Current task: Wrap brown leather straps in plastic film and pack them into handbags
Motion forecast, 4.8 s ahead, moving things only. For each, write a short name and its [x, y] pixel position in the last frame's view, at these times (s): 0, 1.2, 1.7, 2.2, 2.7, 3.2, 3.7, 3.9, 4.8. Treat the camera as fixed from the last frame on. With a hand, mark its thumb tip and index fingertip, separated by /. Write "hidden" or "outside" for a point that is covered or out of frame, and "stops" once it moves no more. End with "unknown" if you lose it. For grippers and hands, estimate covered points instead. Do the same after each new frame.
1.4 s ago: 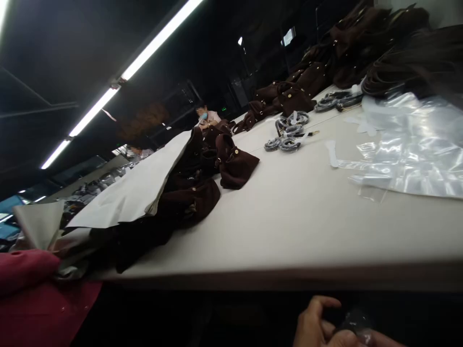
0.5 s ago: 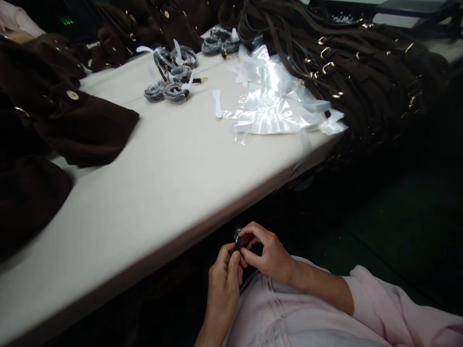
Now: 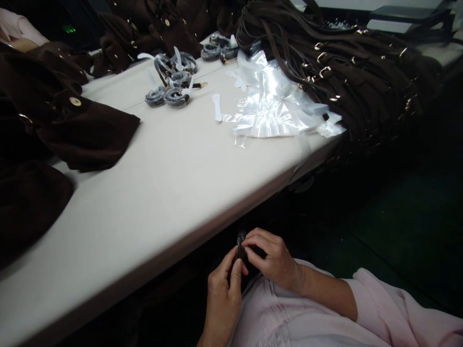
brown leather strap: [241, 250] [241, 253] [242, 249] [238, 250] [244, 245] [246, 242] [255, 246] [255, 247] [255, 243]
clear plastic sleeve: [242, 238] [244, 241] [244, 238] [241, 238] [246, 235] [247, 233] [256, 235] stops
left hand: [241, 260]/[244, 247] [242, 258]/[244, 260] [240, 255]/[242, 257] [235, 253]/[235, 262] [243, 251]/[239, 251] [245, 254]/[245, 247] [253, 261]/[258, 247] [251, 258]/[255, 251] [256, 248]/[259, 254]
right hand: [249, 247]/[242, 248] [250, 250]/[246, 254] [249, 255]/[245, 260] [247, 255]/[244, 259] [251, 256]/[249, 251] [251, 249]/[250, 253] [260, 249]/[261, 257] [258, 254]/[257, 262] [262, 249]/[263, 257]

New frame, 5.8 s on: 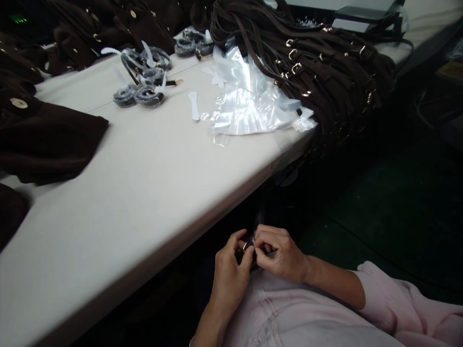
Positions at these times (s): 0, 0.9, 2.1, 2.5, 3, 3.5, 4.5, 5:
brown leather strap: [250, 247] [244, 238] [246, 240] [247, 239] [243, 243] [247, 239] [236, 239] [241, 234]
clear plastic sleeve: [257, 231] [244, 227] [247, 231] [248, 229] [249, 230] [250, 229] [238, 233] [243, 229]
left hand: [252, 246]/[250, 233] [242, 245]/[245, 245] [247, 249]/[248, 240] [246, 251]/[247, 240] [244, 247]/[242, 238] [244, 249]/[250, 254] [240, 242]/[236, 243] [243, 237]/[239, 236]
right hand: [260, 249]/[262, 255] [251, 241]/[248, 243] [253, 242]/[250, 245] [254, 241]/[252, 246] [252, 243]/[252, 247] [250, 244]/[249, 249] [241, 239]/[241, 239] [247, 235]/[248, 234]

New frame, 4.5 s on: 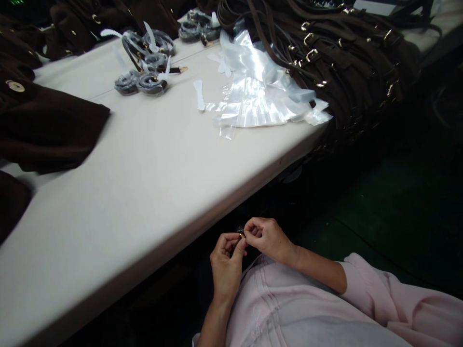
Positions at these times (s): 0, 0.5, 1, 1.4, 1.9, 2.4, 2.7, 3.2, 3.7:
brown leather strap: [241, 234] [246, 230] [252, 228] [262, 225] [268, 214] [280, 188] [345, 167] [328, 123] hidden
clear plastic sleeve: [242, 228] [248, 225] [255, 222] [272, 208] [273, 208] [360, 166] [377, 198] [332, 175] [421, 100]
left hand: [245, 238]/[241, 238] [248, 233]/[244, 232] [252, 228]/[252, 235] [257, 239]/[257, 241] [266, 219]/[263, 225] unknown
right hand: [246, 234]/[245, 235] [252, 231]/[253, 230] [258, 237]/[258, 239] [276, 208]/[275, 209] [279, 210]/[281, 212] [379, 148]/[377, 151] [397, 149]/[373, 161] [340, 141]/[347, 142] unknown

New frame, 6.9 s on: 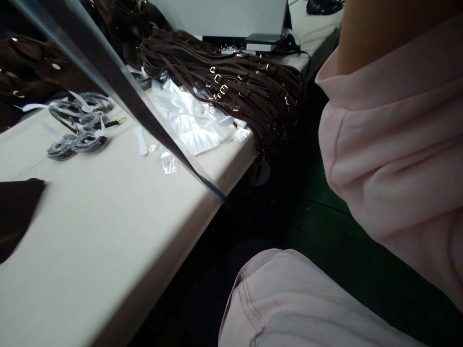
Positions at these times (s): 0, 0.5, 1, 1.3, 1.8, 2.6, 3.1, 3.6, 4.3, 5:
brown leather strap: hidden hidden [93, 301] [183, 279] [183, 294] [161, 300] [157, 289] [165, 295] [148, 312] [197, 293]
clear plastic sleeve: hidden hidden [87, 313] [184, 282] [185, 290] [164, 300] [151, 289] [161, 298] [144, 312] [195, 294]

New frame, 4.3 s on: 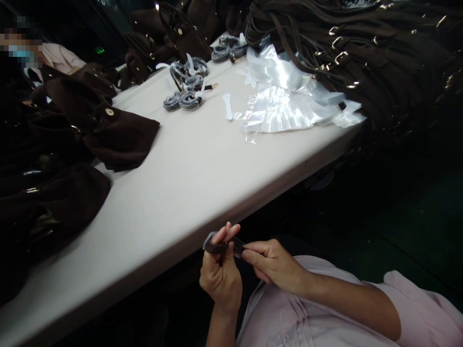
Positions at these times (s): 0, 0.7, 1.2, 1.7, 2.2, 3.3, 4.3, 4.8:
brown leather strap: [221, 247] [251, 255] [261, 275] [264, 284] [241, 260] [237, 249] [216, 248] [190, 230]
clear plastic sleeve: [218, 245] [249, 254] [261, 275] [264, 284] [241, 260] [237, 249] [213, 247] [188, 229]
left hand: [231, 242]/[225, 229] [247, 270]/[260, 262] [265, 287]/[265, 297] [271, 299]/[278, 307] [231, 272]/[248, 262] [244, 262]/[244, 245] [200, 272]/[218, 246] [192, 239]/[188, 215]
right hand: [242, 249]/[248, 269] [259, 246]/[264, 265] [262, 269]/[268, 266] [273, 275]/[271, 274] [253, 247]/[243, 249] [256, 258]/[252, 251] [248, 242]/[254, 263] [241, 238]/[231, 236]

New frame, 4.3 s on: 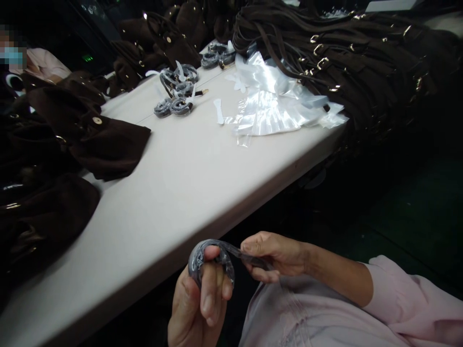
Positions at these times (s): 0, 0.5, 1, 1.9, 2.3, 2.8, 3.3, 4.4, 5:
brown leather strap: [210, 254] [183, 237] [190, 231] [258, 264] [263, 275] [207, 236] [233, 242] [204, 232] [224, 237]
clear plastic sleeve: [208, 254] [180, 236] [187, 230] [258, 264] [263, 275] [205, 236] [233, 242] [202, 232] [222, 236]
left hand: [193, 280]/[212, 252] [184, 247]/[180, 222] [194, 236]/[189, 214] [261, 291]/[260, 268] [261, 298]/[281, 271] [202, 251]/[202, 219] [236, 256]/[237, 236] [200, 241]/[204, 217] [235, 246]/[233, 227]
right hand: [243, 246]/[249, 266] [235, 242]/[226, 240] [245, 254]/[249, 270] [273, 255]/[260, 245] [256, 245]/[252, 249] [246, 260]/[238, 266] [251, 259]/[260, 254] [237, 258]/[234, 263] [259, 258]/[252, 274]

